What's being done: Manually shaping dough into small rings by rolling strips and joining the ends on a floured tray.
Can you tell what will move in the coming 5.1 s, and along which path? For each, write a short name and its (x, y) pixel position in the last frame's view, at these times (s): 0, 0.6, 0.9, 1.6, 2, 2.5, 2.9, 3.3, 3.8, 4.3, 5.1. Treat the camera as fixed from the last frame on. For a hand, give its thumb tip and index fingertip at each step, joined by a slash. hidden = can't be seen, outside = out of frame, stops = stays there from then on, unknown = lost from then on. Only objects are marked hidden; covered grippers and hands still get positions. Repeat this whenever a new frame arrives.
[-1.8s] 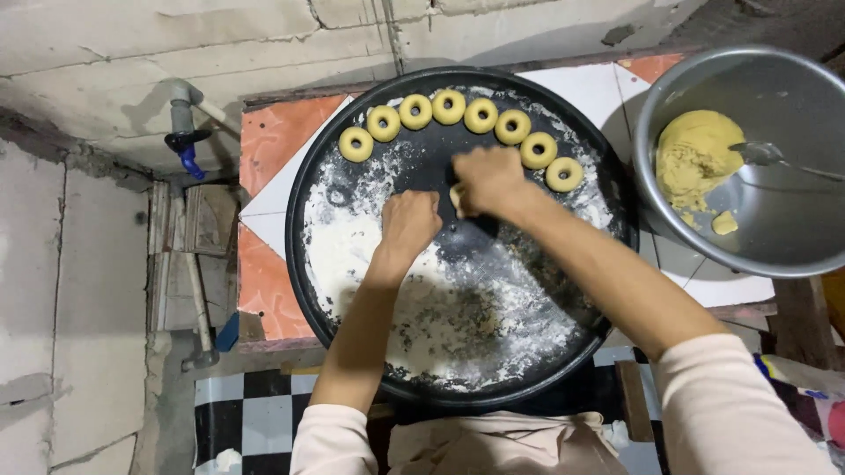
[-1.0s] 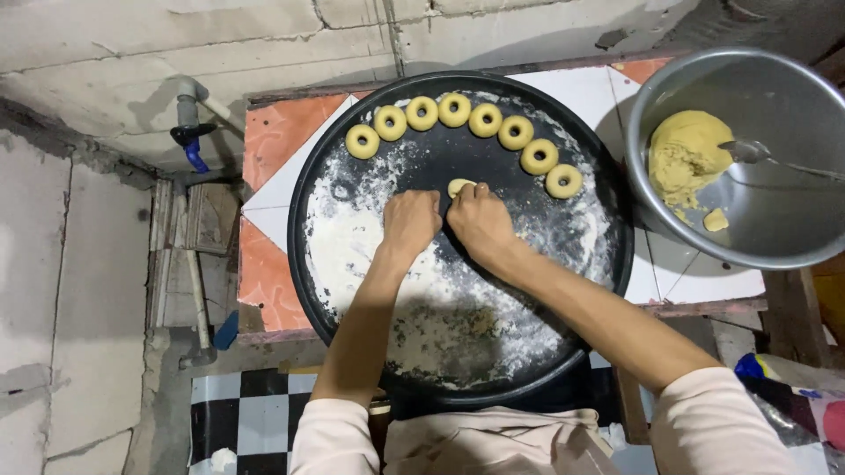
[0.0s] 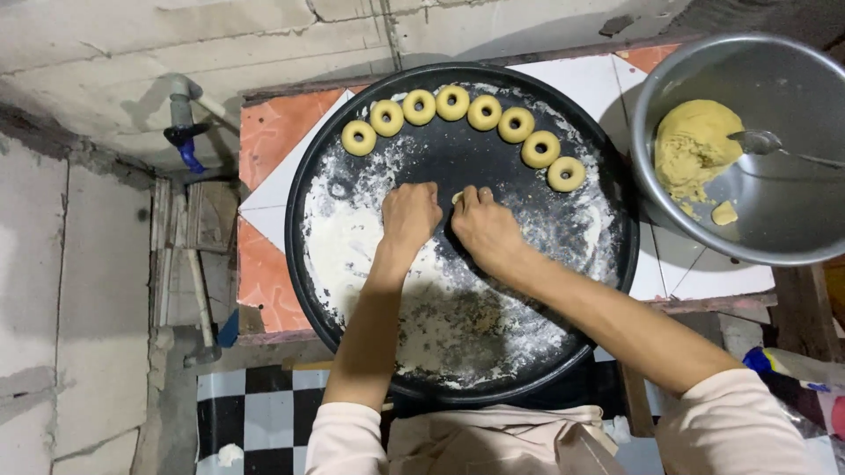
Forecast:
small piece of yellow dough: (461, 199) (453, 184) (466, 190) (450, 176) (449, 185) hidden hidden hidden (443, 178) (442, 169) (445, 185)
right hand: (470, 211)/(467, 206) (459, 186)/(457, 177) (473, 213)/(469, 199) (452, 181)/(461, 173) (460, 183)/(460, 176) (453, 189)/(451, 178) (459, 178)/(455, 166) (454, 162)/(450, 165) (443, 175)/(449, 159) (437, 187)/(447, 177) (444, 158)/(435, 148)

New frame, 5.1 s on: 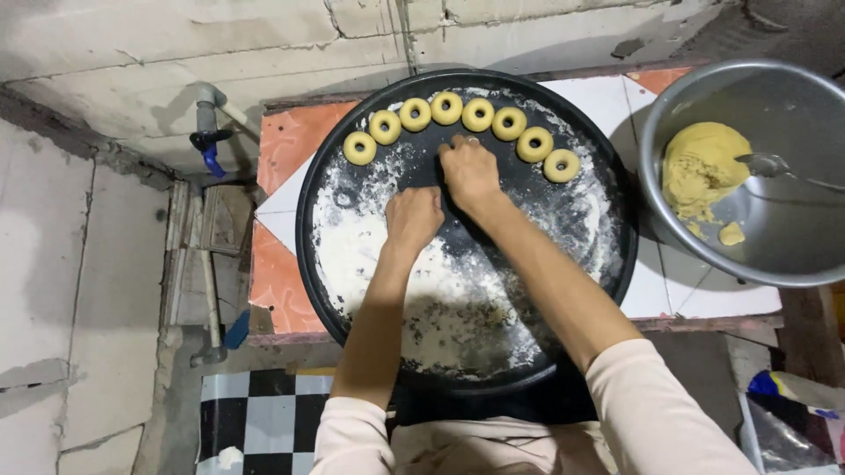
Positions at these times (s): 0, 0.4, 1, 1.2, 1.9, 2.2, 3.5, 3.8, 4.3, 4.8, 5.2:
small piece of yellow dough: (456, 193) (457, 201) (459, 184) (463, 186) (470, 196) (473, 199) (454, 185) (458, 187) stops
right hand: (455, 168)/(447, 159) (466, 211)/(464, 202) (467, 177)/(466, 172) (471, 209)/(464, 199) (461, 191)/(453, 183) (463, 215)/(465, 210) (468, 177)/(461, 172) (463, 203)/(462, 185) (470, 184)/(461, 166) (473, 217)/(471, 202) (469, 189)/(471, 155)

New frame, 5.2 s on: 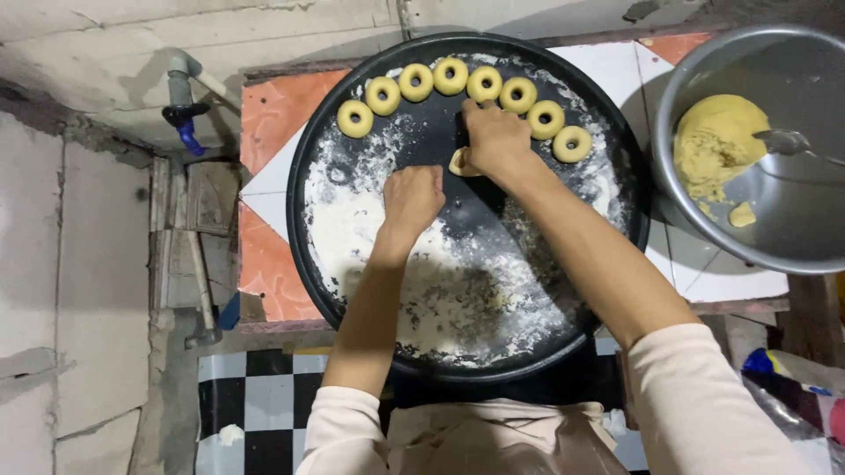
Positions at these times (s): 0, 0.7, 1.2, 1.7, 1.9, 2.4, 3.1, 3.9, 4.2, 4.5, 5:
small piece of yellow dough: (462, 162) (468, 167) (448, 157) (456, 166) (460, 170) (465, 168) (461, 163) (471, 153) (487, 147) (473, 163) (475, 158)
left hand: (428, 185)/(431, 196) (430, 183)/(433, 196) (427, 182)/(430, 197) (431, 185)/(434, 196) (428, 183)/(432, 196) (431, 184)/(435, 196) (430, 181)/(439, 190) (467, 148)/(459, 127) (484, 144)/(483, 142) (466, 180)/(468, 176) (472, 153)/(468, 131)
right hand: (469, 162)/(470, 124) (474, 187)/(471, 183) (455, 151)/(456, 144) (472, 184)/(470, 174) (469, 162)/(473, 153) (473, 188)/(477, 176) (475, 158)/(473, 155) (627, 229)/(652, 196) (636, 224)/(636, 216) (634, 226)/(648, 200) (627, 227)/(648, 195)

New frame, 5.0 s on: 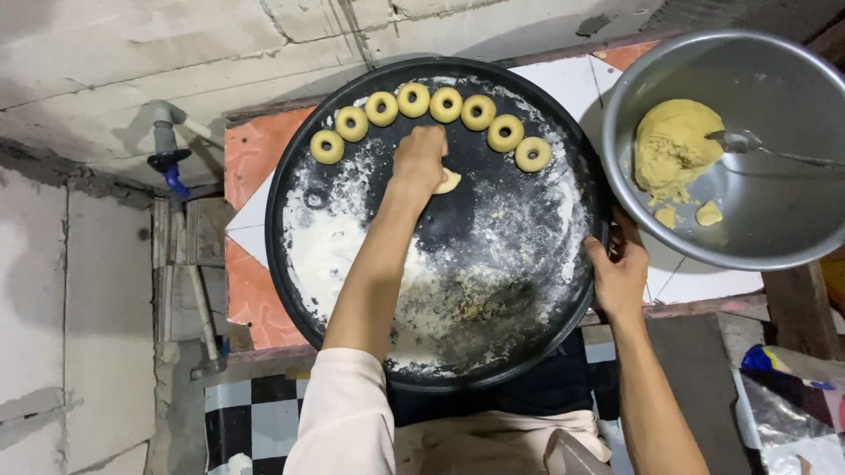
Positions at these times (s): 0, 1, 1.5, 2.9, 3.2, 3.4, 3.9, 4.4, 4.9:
small piece of yellow dough: (446, 181) (455, 174) (449, 185) (456, 172) (446, 181) (447, 177) (446, 171) (460, 171) (312, 230)
left hand: (443, 177)/(437, 156) (450, 178)/(447, 159) (440, 193)/(433, 182) (460, 180)/(450, 165) (439, 194)/(440, 190) (427, 163)/(431, 153) (452, 191)/(442, 171) (454, 171)/(441, 138) (317, 233)/(312, 229)
right hand: (593, 238)/(612, 205) (589, 235)/(608, 200) (585, 234)/(603, 198) (587, 229)/(603, 196) (588, 224)/(594, 201) (589, 225)/(601, 197) (587, 228)/(600, 198) (586, 226)/(601, 197) (433, 206)/(440, 200)

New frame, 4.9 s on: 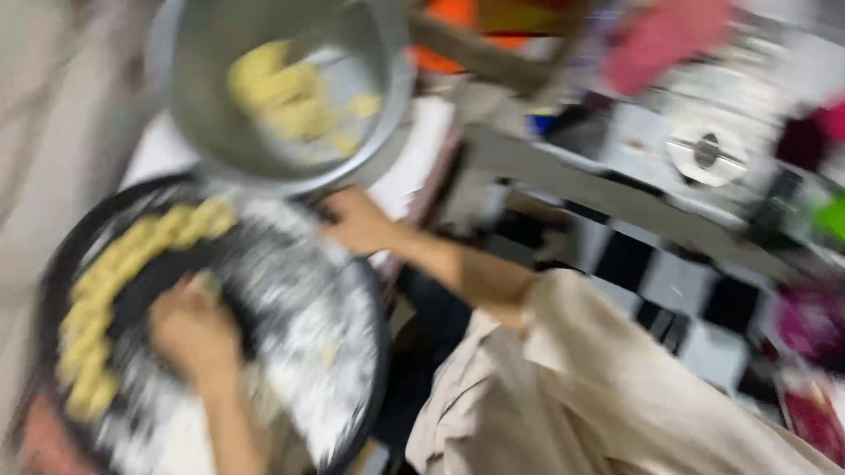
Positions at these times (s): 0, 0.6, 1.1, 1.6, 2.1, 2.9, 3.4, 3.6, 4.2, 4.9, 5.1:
small piece of yellow dough: (202, 286) (350, 182) (321, 201) (338, 195) (333, 201) (326, 211) (339, 195) (328, 194) (333, 207) (347, 203) (348, 200)
left hand: (208, 288)/(204, 286) (351, 181)/(334, 166) (324, 218)/(321, 209) (330, 193)/(328, 184) (318, 220)/(316, 206) (323, 222)/(319, 206) (341, 197)/(328, 183) (332, 200)/(324, 186) (343, 210)/(320, 176) (345, 207)/(325, 177) (339, 190)/(330, 166)
right hand: (311, 231)/(323, 222) (466, 212)/(472, 217) (461, 216)/(464, 208) (472, 219)/(474, 193) (460, 218)/(468, 183) (463, 218)/(469, 212) (451, 209)/(458, 203) (456, 206)/(462, 205) stops

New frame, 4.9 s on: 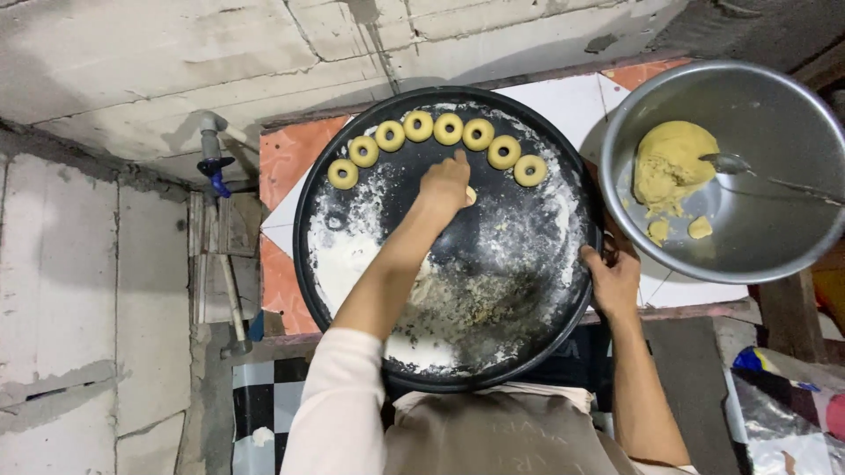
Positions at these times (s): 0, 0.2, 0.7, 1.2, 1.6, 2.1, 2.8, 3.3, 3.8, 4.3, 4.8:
small piece of yellow dough: (469, 197) (471, 194) (453, 209) (459, 207) (461, 205) (464, 203) hidden hidden (462, 219) (464, 215) (450, 209)
left hand: (467, 200)/(457, 169) (466, 183)/(464, 160) (452, 216)/(449, 214) (454, 199)/(451, 200) (452, 202)/(453, 201) (463, 204)/(457, 193) (453, 207)/(455, 200) (453, 233)/(447, 224) (464, 218)/(458, 207) (461, 195)/(470, 173) (454, 230)/(454, 216)
right hand: (585, 234)/(588, 236) (585, 238)/(586, 239) (586, 245)/(587, 240) (584, 241)/(589, 232) (583, 235)/(591, 229) (585, 245)/(594, 231) (583, 248)/(599, 220) (579, 251)/(597, 220) (584, 249)/(601, 218) (590, 248)/(608, 222) (587, 247)/(606, 215)

